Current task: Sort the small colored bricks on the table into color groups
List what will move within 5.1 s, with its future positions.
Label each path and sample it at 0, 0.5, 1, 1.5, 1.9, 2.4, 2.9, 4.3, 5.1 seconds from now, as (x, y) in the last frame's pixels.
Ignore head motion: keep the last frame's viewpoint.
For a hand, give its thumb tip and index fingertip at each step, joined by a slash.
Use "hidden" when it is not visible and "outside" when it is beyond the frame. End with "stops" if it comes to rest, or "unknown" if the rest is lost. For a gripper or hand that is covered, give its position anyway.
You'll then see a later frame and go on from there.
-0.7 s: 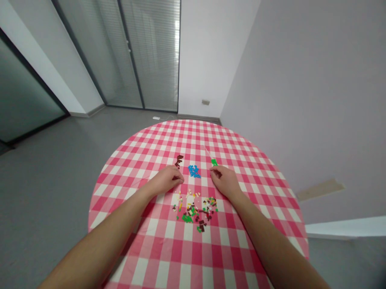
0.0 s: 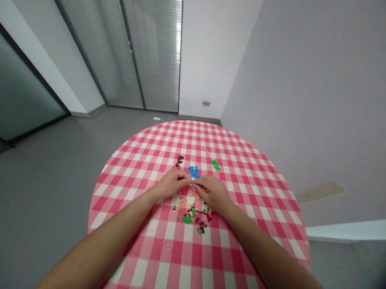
tiny green brick: (192, 182) (192, 183) (192, 183) (218, 174) (217, 171) hidden hidden hidden hidden
tiny green brick: (175, 206) (175, 206) (175, 206) (175, 206) (175, 206) (175, 207) hidden (191, 185) (218, 171)
left hand: (192, 180)/(190, 187) (191, 182)/(192, 185) (190, 182)/(193, 185) (182, 181)/(184, 185) (177, 194)/(178, 197) (174, 209)/(179, 211) (176, 198)/(178, 203) (183, 186)/(184, 191) (180, 196)/(186, 202)
right hand: (194, 185)/(191, 184) (195, 185)/(191, 184) (194, 185)/(192, 186) (220, 176)/(218, 179) (218, 172)/(217, 174) (218, 171)/(217, 173) (219, 171)/(218, 173) (192, 184)/(190, 185) (219, 172)/(218, 173)

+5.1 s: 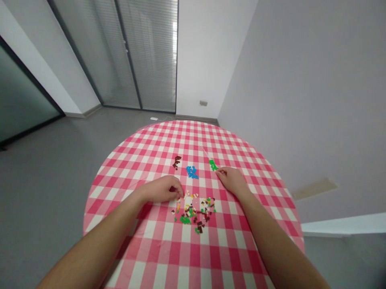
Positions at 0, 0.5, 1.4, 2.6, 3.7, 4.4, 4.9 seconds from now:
tiny green brick: hidden hidden (183, 180) (188, 188) (215, 172) hidden hidden
left hand: (177, 196)/(183, 202) (175, 202)/(184, 206) (184, 182)/(181, 181) (187, 189)/(184, 188) (180, 195)/(186, 197) (178, 211)/(180, 219) (174, 209)/(178, 216)
right hand: (217, 171)/(216, 172) (216, 168)/(215, 172) (201, 176)/(198, 177) (190, 188)/(187, 190) (217, 175)/(212, 175) (216, 173)/(212, 171) (216, 173)/(213, 171)

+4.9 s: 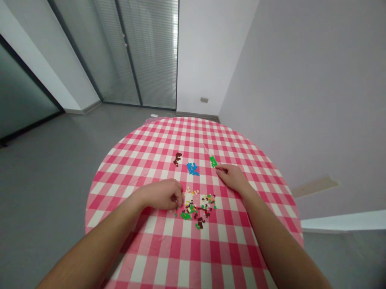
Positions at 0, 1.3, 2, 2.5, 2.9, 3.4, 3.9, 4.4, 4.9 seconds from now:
tiny green brick: hidden hidden (187, 178) (190, 183) (195, 182) (216, 166) hidden hidden hidden
left hand: (175, 205)/(179, 212) (177, 202)/(178, 207) (187, 180)/(186, 177) (191, 184)/(184, 183) (190, 184)/(185, 184) (188, 186)/(186, 187) (186, 190)/(187, 191) (175, 219)/(176, 218) (177, 210)/(177, 216)
right hand: (217, 170)/(214, 168) (218, 170)/(215, 167) (198, 179)/(193, 178) (193, 186)/(188, 186) (199, 182)/(195, 182) (217, 168)/(214, 168) stops

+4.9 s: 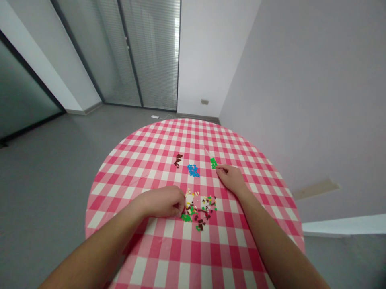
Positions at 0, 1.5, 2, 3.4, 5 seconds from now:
small green brick: hidden (190, 181) (203, 175) hidden hidden
left hand: (177, 211)/(178, 218) (189, 183)/(186, 180) (188, 184)/(183, 182) (185, 221)/(192, 226) unknown
right hand: (218, 169)/(215, 168) (193, 184)/(190, 183) (206, 176)/(202, 176) (217, 171)/(212, 169) (193, 212)/(195, 215)

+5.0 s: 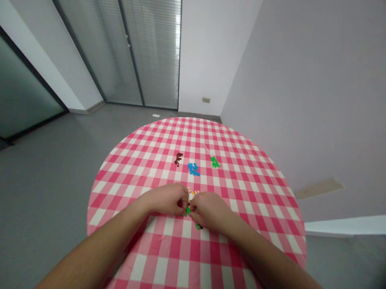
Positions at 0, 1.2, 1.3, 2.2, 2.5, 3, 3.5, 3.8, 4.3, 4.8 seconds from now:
green brick: (189, 210) (216, 169) (216, 169) (217, 166) hidden hidden hidden hidden hidden hidden
green brick: hidden hidden hidden (195, 206) (196, 193) (194, 185) (218, 167) (218, 168) hidden hidden
right hand: (192, 211)/(195, 214) (217, 172)/(215, 171) (216, 171)/(214, 171) (217, 167)/(217, 169) (210, 171)/(208, 172) (196, 187)/(192, 184) (219, 170)/(218, 169) (220, 172)/(217, 172) (202, 197)/(201, 200) (197, 208)/(200, 214)

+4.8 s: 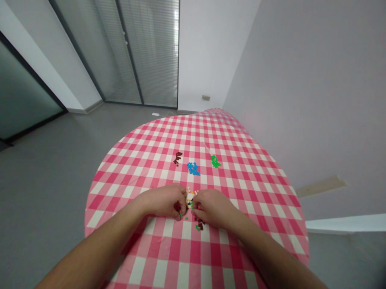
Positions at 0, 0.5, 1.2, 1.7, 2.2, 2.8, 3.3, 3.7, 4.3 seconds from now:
green brick: (192, 206) (196, 203) (218, 167) (218, 168) (218, 167) hidden hidden hidden hidden
small green brick: (181, 215) hidden hidden hidden (184, 216) (181, 179) (181, 180) (191, 182) (212, 170)
left hand: (180, 216)/(181, 221) (183, 221)/(180, 223) (183, 220)/(180, 222) (183, 219)/(180, 222) (182, 216)/(180, 220) (180, 178)/(179, 182) (180, 179)/(181, 183) (190, 180)/(190, 184) (190, 185)/(192, 188)
right hand: (197, 208)/(200, 214) (203, 202)/(200, 207) (222, 170)/(218, 169) (222, 171)/(218, 167) (221, 169)/(218, 167) (219, 167)/(217, 166) (214, 169)/(210, 168) (194, 183)/(191, 180) (212, 173)/(209, 172)

